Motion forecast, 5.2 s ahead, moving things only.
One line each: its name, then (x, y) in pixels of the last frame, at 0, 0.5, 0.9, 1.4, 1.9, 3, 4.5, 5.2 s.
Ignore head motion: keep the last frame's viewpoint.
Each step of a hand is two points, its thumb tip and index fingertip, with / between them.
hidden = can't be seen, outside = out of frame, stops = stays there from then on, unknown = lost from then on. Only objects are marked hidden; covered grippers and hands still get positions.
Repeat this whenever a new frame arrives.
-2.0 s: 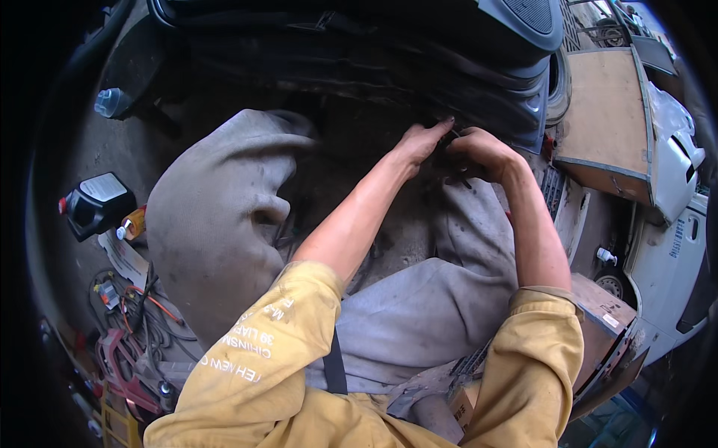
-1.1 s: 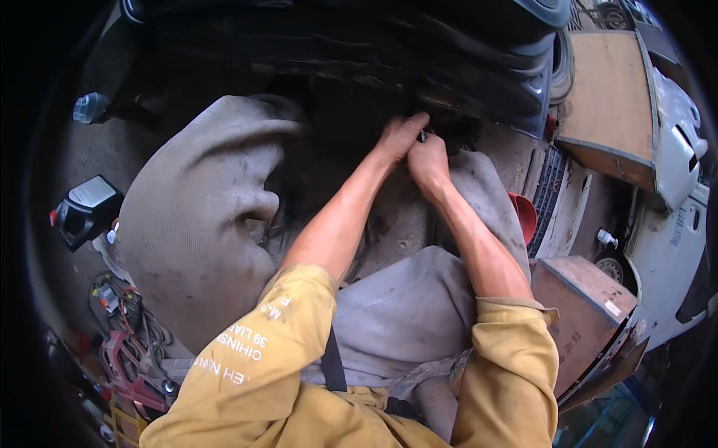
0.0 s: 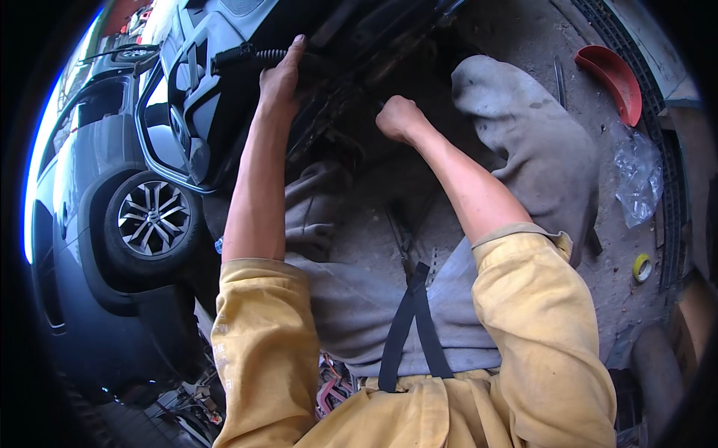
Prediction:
dark metal pliers: (375, 99) (359, 117) (339, 146) (330, 158) (347, 157) (351, 158) (345, 144) (336, 146)
left hand: (303, 40)/(306, 55) (288, 36)/(291, 57) (266, 76)/(270, 88) (270, 88)/(273, 104) (271, 78)/(273, 96) (272, 83)/(274, 98) (260, 78)/(263, 100) (264, 100)/(267, 103)
right hand: (387, 117)/(387, 115) (371, 134)/(374, 139) (340, 159)/(350, 164) (334, 162)/(334, 172) (343, 164)/(352, 162) (343, 167)/(348, 161) (338, 151)/(355, 153) (334, 157)/(349, 158)

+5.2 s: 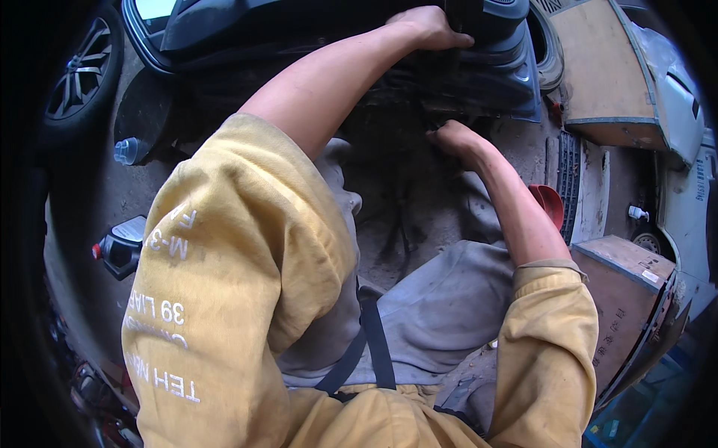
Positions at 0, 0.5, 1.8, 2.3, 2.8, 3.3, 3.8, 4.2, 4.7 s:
dark metal pliers: (432, 127) (423, 131) (471, 129) (467, 129) hidden hidden hidden hidden hidden
black wiring connector with rubber boot: hidden hidden outside (537, 44) (494, 118) (455, 164) (445, 124) (447, 132) (446, 120)
left hand: (471, 42)/(442, 36) (470, 42)/(440, 38) (523, 44)/(486, 47) (537, 81)/(501, 62) (484, 125)/(481, 98) (438, 146)/(466, 126) (436, 116)/(450, 104) (419, 87)/(404, 67) (420, 81)/(427, 77)
right hand: (425, 134)/(429, 145) (426, 141)/(429, 146) (472, 155)/(465, 151) (470, 149)/(467, 146) (450, 151)/(450, 151) (441, 170)/(456, 160) (449, 117)/(442, 131) (446, 117)/(444, 110) (450, 123)/(456, 100)

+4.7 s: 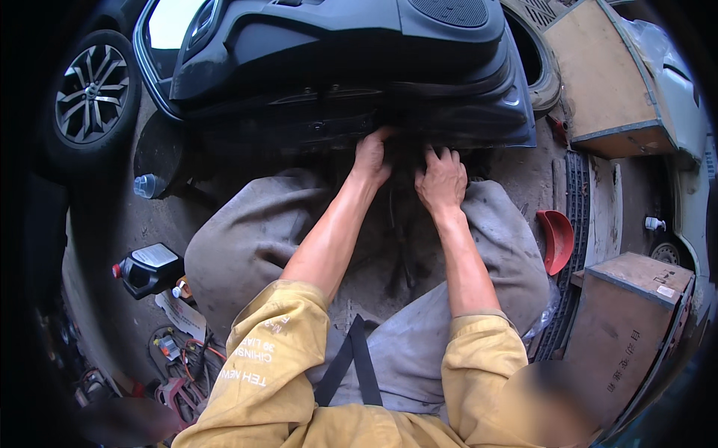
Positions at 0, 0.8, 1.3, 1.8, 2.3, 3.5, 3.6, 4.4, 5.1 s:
black wiring connector with rubber boot: (417, 166) (393, 159) (389, 158) (379, 158) (366, 162) (494, 208) (497, 210) (515, 172) (500, 27)
left hand: (390, 129)/(397, 125) (386, 115)/(384, 125) (380, 108)/(378, 114) (379, 108)/(377, 114) (373, 117)/(375, 115) (455, 96)/(447, 98) (447, 92)/(435, 90) (469, 90)/(478, 107) (486, 58)/(501, 11)
right hand: (422, 169)/(426, 145) (397, 133)/(403, 130) (391, 128)/(395, 124) (387, 127)/(382, 127) (373, 135)/(368, 135) (491, 179)/(491, 176) (493, 179)/(493, 176) (528, 157)/(513, 164) (521, 36)/(513, 44)

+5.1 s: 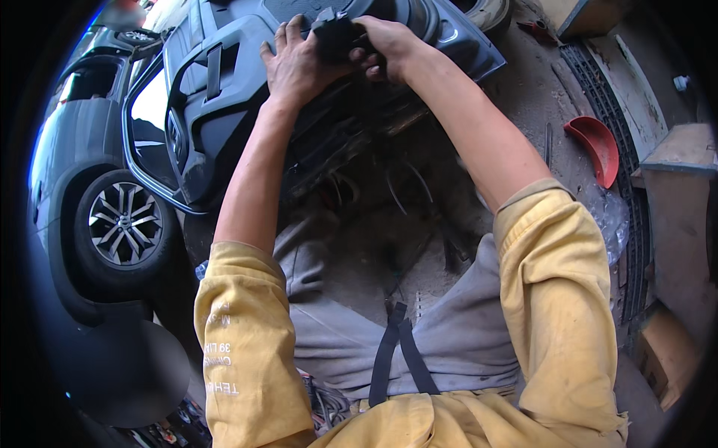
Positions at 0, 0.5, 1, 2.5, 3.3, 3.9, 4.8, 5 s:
black wiring connector with rubber boot: (334, 34) (425, 37) (295, 37) (283, 32) (287, 19) (290, 24) (296, 55) (306, 67)
left hand: (354, 65)/(327, 16) (408, 62)/(412, 34) (322, 59)/(310, 38) (300, 40)/(291, 42) (304, 28)/(300, 31) (308, 28)/(295, 30) (324, 113)/(279, 68) (325, 120)/(274, 70)
right hand: (355, 23)/(350, 41) (358, 120)/(377, 96) (360, 110)/(358, 82) (356, 94)/(354, 88) (336, 85)/(340, 65) (317, 93)/(348, 69) (388, 140)/(405, 130) (426, 199)/(438, 195)

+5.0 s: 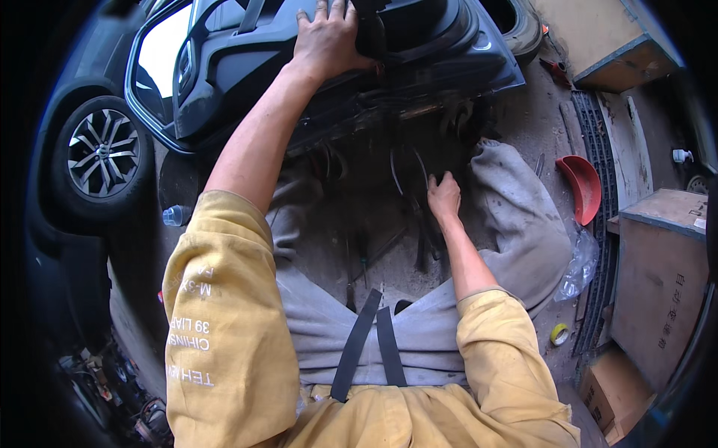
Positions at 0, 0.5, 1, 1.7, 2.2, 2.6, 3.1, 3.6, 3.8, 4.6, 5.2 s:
black wiring connector with rubber boot: (370, 11) (351, 19) (339, 14) (343, 17) (343, 17) (344, 9) (345, 30) (344, 22) (351, 15) (358, 30) outside
body hammer with curved head: (426, 233) (388, 212) (293, 149) (341, 147) (334, 202) (301, 138) (300, 160) (298, 152) (317, 154) (331, 170) (391, 130)
left hand: (367, 65)/(339, 3) (350, 72)/(326, 10) (336, 75)/(313, 13) (337, 82)/(316, 19) (334, 83)/(314, 21) (330, 74)/(309, 18) (334, 85)/(313, 33) (335, 79)/(311, 28) (339, 80)/(317, 26) (348, 88)/(323, 34) (374, 42)/outside
right hand: (426, 176)/(437, 177) (396, 229)/(408, 220) (330, 181)/(342, 182) (370, 178)/(380, 162) (370, 225)/(378, 219) (342, 154)/(352, 159) (341, 165)/(350, 170) (337, 160)/(347, 171) (348, 162)/(358, 166) (347, 157)/(350, 169) (385, 164)/(390, 176)

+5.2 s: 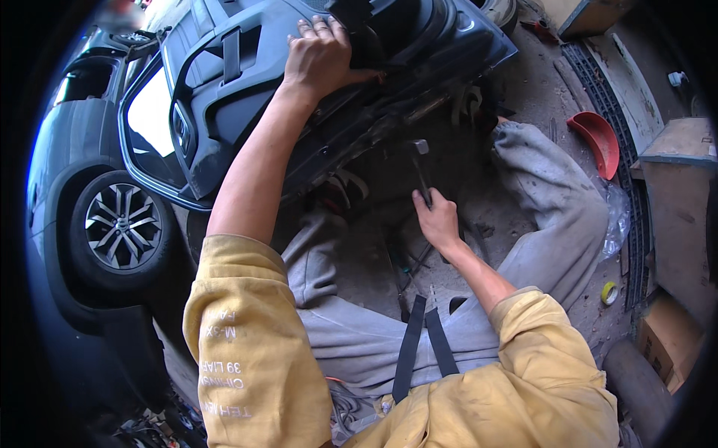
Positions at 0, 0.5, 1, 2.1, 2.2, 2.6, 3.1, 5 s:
black wiring connector with rubber boot: (349, 11) (375, 6) outside (349, 30) (346, 31) (349, 23) outside (484, 54)
body hammer with curved head: (421, 175) (405, 163) (403, 179) (470, 111) (469, 126) (469, 219) hidden hidden
yellow tape roll: (609, 292) (609, 292) (609, 292) (609, 292) (609, 292) (609, 292) (609, 292) (625, 246)
left hand: (371, 72)/(330, 20) (391, 67)/(354, 14) (385, 61)/(345, 10) (363, 89)/(321, 34) (362, 95)/(321, 35) (365, 79)/(324, 30) (421, 54)/(383, 12) (496, 147)/(491, 119)
right hand: (416, 192)/(424, 201) (416, 182)/(427, 181) (416, 193)/(424, 196) (450, 153)/(455, 144) (444, 160)/(449, 163) (458, 199)/(462, 204) (557, 189)/(556, 179) (642, 283)/(640, 280)

